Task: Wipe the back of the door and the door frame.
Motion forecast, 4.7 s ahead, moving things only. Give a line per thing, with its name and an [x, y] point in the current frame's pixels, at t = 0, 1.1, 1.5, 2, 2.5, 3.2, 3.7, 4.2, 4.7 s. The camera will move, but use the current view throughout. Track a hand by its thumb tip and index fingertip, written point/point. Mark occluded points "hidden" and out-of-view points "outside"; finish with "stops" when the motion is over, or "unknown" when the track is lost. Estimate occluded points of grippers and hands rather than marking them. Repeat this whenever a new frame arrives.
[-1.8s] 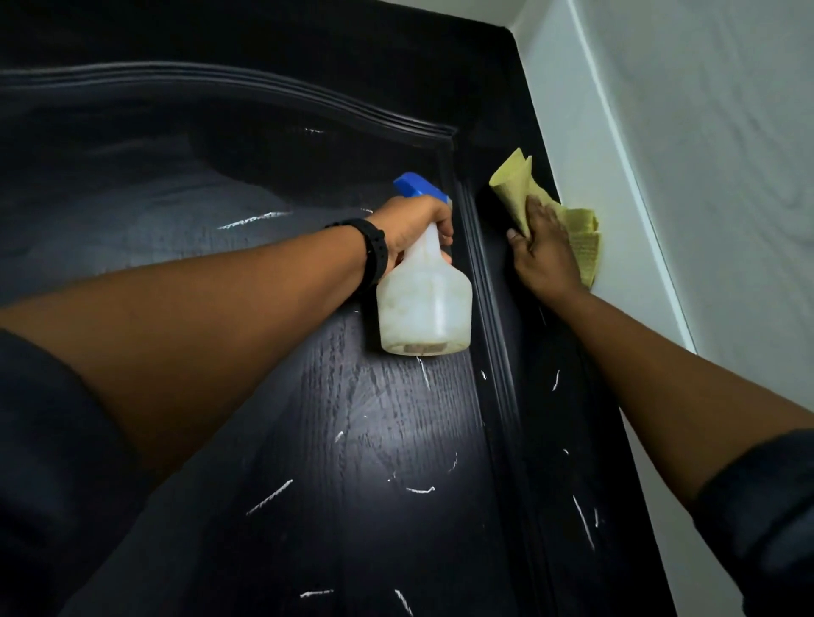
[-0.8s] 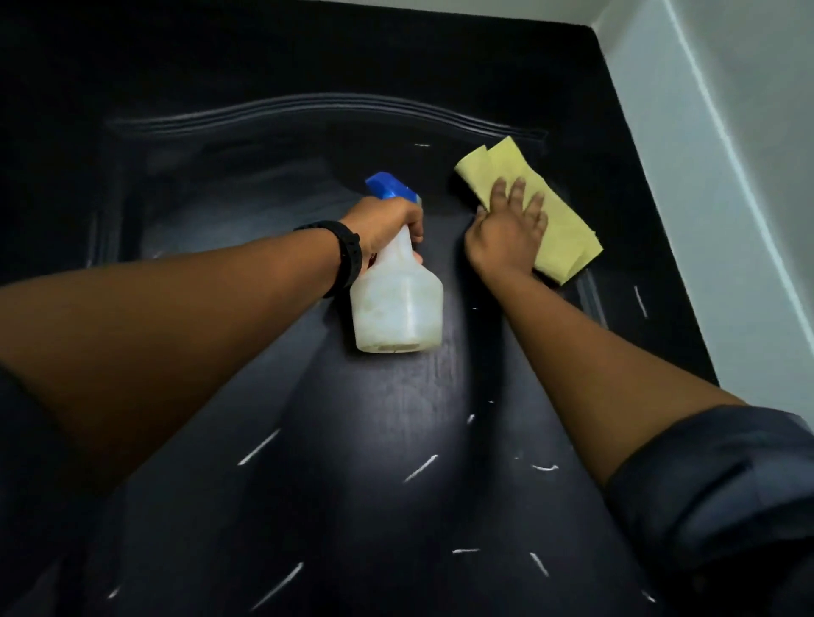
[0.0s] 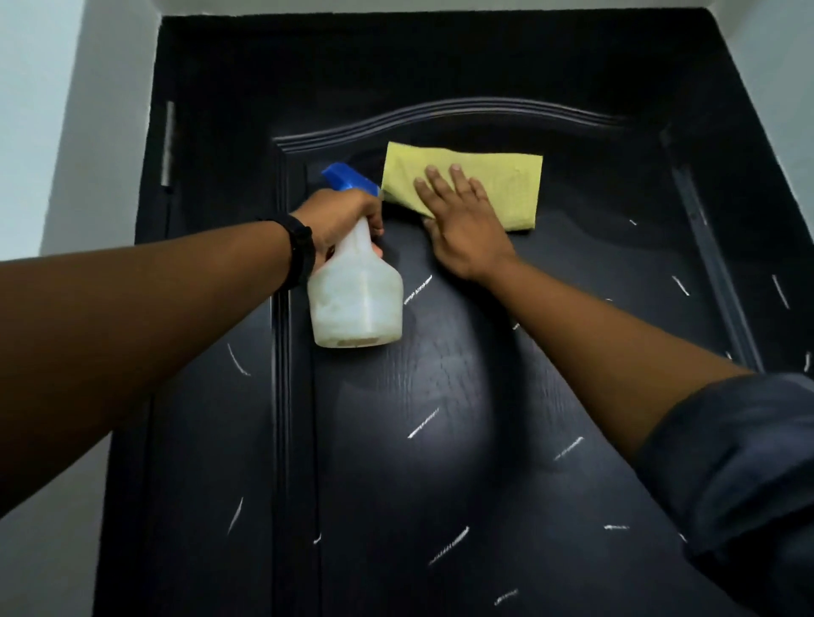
white spray bottle with blue nozzle: [355, 272] [386, 332] [398, 342] [298, 379] [132, 446] outside outside outside [334, 582]
yellow cleaning cloth: [463, 186] [569, 239] [569, 238] [449, 290] [278, 331] [278, 462] [277, 467] [290, 463] [474, 389]
left hand: [376, 228]/[376, 230] [409, 284]/[412, 285] [421, 298]/[423, 288] [322, 328]/[325, 322] [169, 376]/[170, 371] [172, 507]/[165, 512] [150, 538]/[148, 547] [177, 535]/[181, 529] [352, 484]/[352, 494]
right hand: [427, 221]/[421, 178] [518, 250]/[538, 212] [515, 247]/[535, 210] [392, 296]/[417, 256] [219, 371]/[220, 312] [234, 528]/[205, 464] [226, 532]/[205, 464] [265, 531]/[230, 474] [506, 418]/[464, 386]

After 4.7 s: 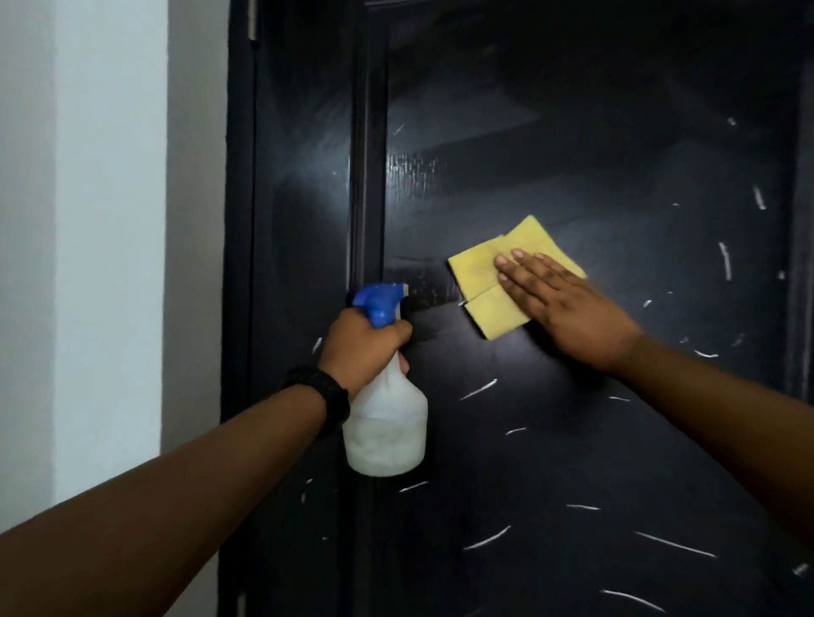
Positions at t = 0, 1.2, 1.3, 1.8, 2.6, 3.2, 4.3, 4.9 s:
white spray bottle with blue nozzle: [384, 394] [617, 347] [625, 347] [645, 348] [641, 346] [635, 334] [658, 244] [596, 222]
yellow cleaning cloth: [513, 275] [781, 296] [781, 296] [786, 287] [799, 270] outside outside [701, 179]
left hand: [403, 332]/[401, 340] [640, 295]/[640, 300] [650, 294]/[649, 296] [678, 298]/[676, 281] [669, 294]/[675, 275] [669, 281]/[664, 263] [701, 183]/[702, 191] [643, 158]/[644, 169]
right hand: [536, 302]/[504, 272] [768, 333]/[770, 290] [766, 333]/[772, 290] [782, 330]/[775, 292] outside [800, 210]/outside [806, 202]/outside [639, 202]/[648, 154]

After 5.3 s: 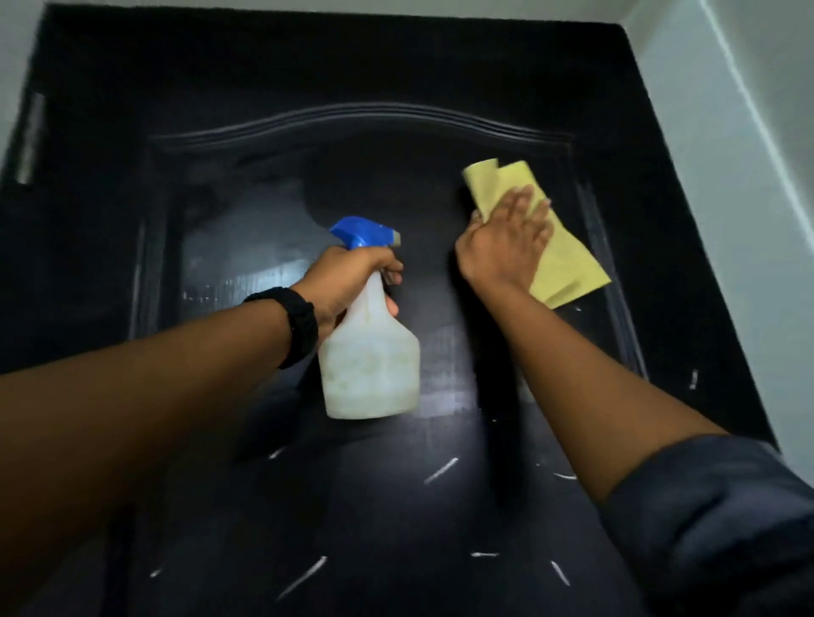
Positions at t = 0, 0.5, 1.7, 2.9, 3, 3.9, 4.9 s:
white spray bottle with blue nozzle: [369, 335] [214, 294] outside [203, 579] [245, 571] [437, 480] [609, 497]
yellow cleaning cloth: [534, 234] [439, 181] [219, 226] [335, 444] [351, 443] [490, 286] [692, 304]
left hand: [401, 267]/[398, 277] [241, 227]/[249, 220] [46, 316]/[47, 327] [253, 468]/[254, 481] [291, 462]/[291, 473] [465, 395]/[460, 396] [627, 420]/[625, 425]
right hand: [478, 218]/[520, 193] [377, 162]/[421, 143] [198, 263]/[189, 211] [350, 477]/[305, 431] [373, 465]/[323, 433] [462, 332]/[461, 278] [705, 332]/[688, 302]

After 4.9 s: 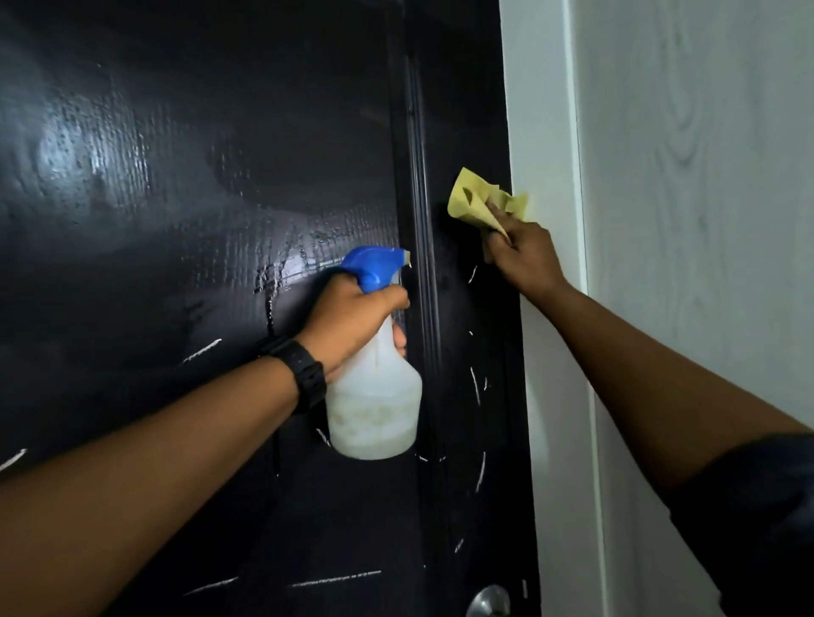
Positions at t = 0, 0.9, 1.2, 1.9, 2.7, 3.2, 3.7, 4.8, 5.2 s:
white spray bottle with blue nozzle: [374, 370] [415, 378] [380, 382] [385, 459] [408, 552] [400, 582] [298, 596] outside outside
yellow cleaning cloth: [486, 206] [489, 259] [438, 257] [490, 414] [493, 441] [491, 445] [462, 463] [178, 387] [452, 323]
left hand: [402, 303]/[398, 307] [437, 313]/[434, 322] [403, 312]/[402, 324] [407, 383]/[402, 391] [425, 465]/[425, 504] [424, 498]/[420, 533] [335, 495]/[332, 523] outside [3, 454]/[5, 474]
right hand: [489, 232]/[485, 205] [475, 293]/[480, 253] [396, 293]/[405, 253] [469, 447]/[480, 403] [484, 467]/[493, 440] [475, 458]/[491, 435] [427, 451]/[455, 428] [126, 446]/[150, 362] [416, 330]/[458, 318]

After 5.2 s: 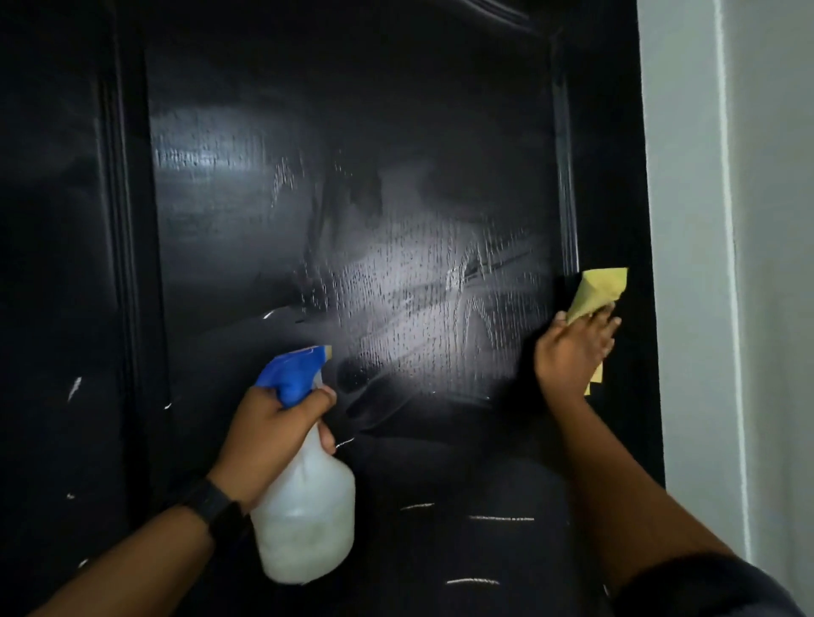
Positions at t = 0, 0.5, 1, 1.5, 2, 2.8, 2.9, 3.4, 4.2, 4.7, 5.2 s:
white spray bottle with blue nozzle: [303, 482] [419, 439] [454, 416] [449, 410] [340, 409] outside outside outside outside [177, 587] [277, 576]
yellow cleaning cloth: [595, 312] [580, 314] [574, 303] [579, 312] [482, 307] [87, 379] [82, 393] [111, 488] [232, 329] [320, 433] [511, 424]
left hand: [326, 391]/[327, 404] [429, 360]/[432, 357] [464, 344]/[467, 361] [461, 337]/[458, 356] [357, 329]/[356, 336] outside outside outside [62, 529]/[59, 555] [203, 478]/[202, 507] [293, 484]/[292, 497]
right hand: [563, 318]/[597, 308] [551, 313]/[561, 298] [552, 332]/[561, 301] [552, 319]/[568, 287] [445, 315]/[461, 278] [47, 437]/[28, 366] [49, 447]/[24, 385] [77, 548]/[36, 495] [272, 352]/[236, 317] [326, 472]/[289, 432] [504, 474]/[499, 417]

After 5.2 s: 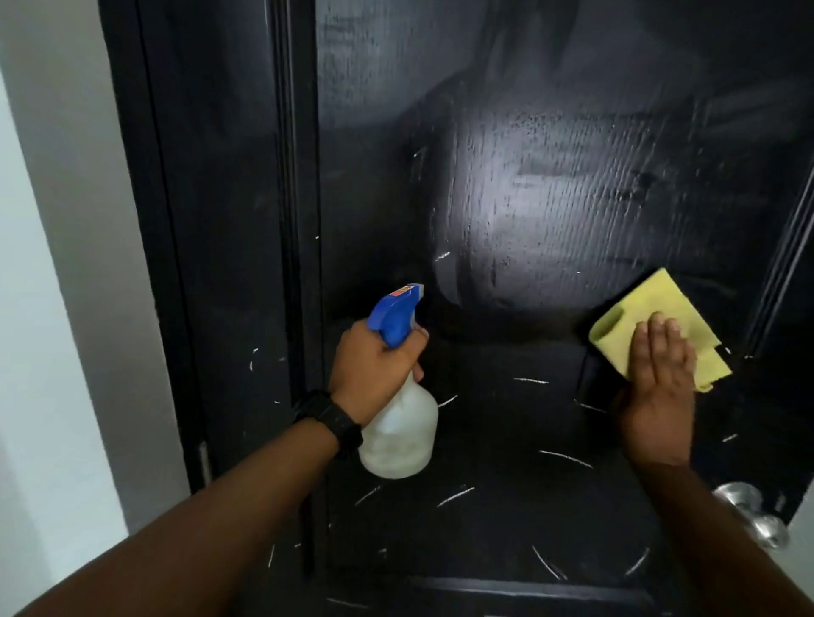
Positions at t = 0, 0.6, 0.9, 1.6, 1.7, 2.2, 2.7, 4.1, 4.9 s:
white spray bottle with blue nozzle: [398, 399] [422, 381] [409, 372] [295, 339] [278, 336] [197, 349] [222, 416] [210, 471] [379, 479]
yellow cleaning cloth: [658, 332] [659, 340] [627, 326] [459, 283] [434, 276] [329, 270] [333, 349] [301, 392] [519, 423]
left hand: [419, 330]/[415, 342] [444, 306]/[440, 324] [432, 299]/[429, 318] [327, 276]/[333, 282] [307, 272]/[312, 280] [226, 287]/[227, 286] [253, 364]/[243, 370] [236, 423]/[221, 404] [399, 434]/[399, 416]
right hand: [631, 381]/[644, 322] [631, 363]/[653, 312] [574, 302]/[626, 275] [410, 266]/[463, 234] [383, 262]/[435, 228] [279, 285]/[302, 228] [295, 372]/[300, 317] [273, 418]/[250, 384] [509, 445]/[486, 398]

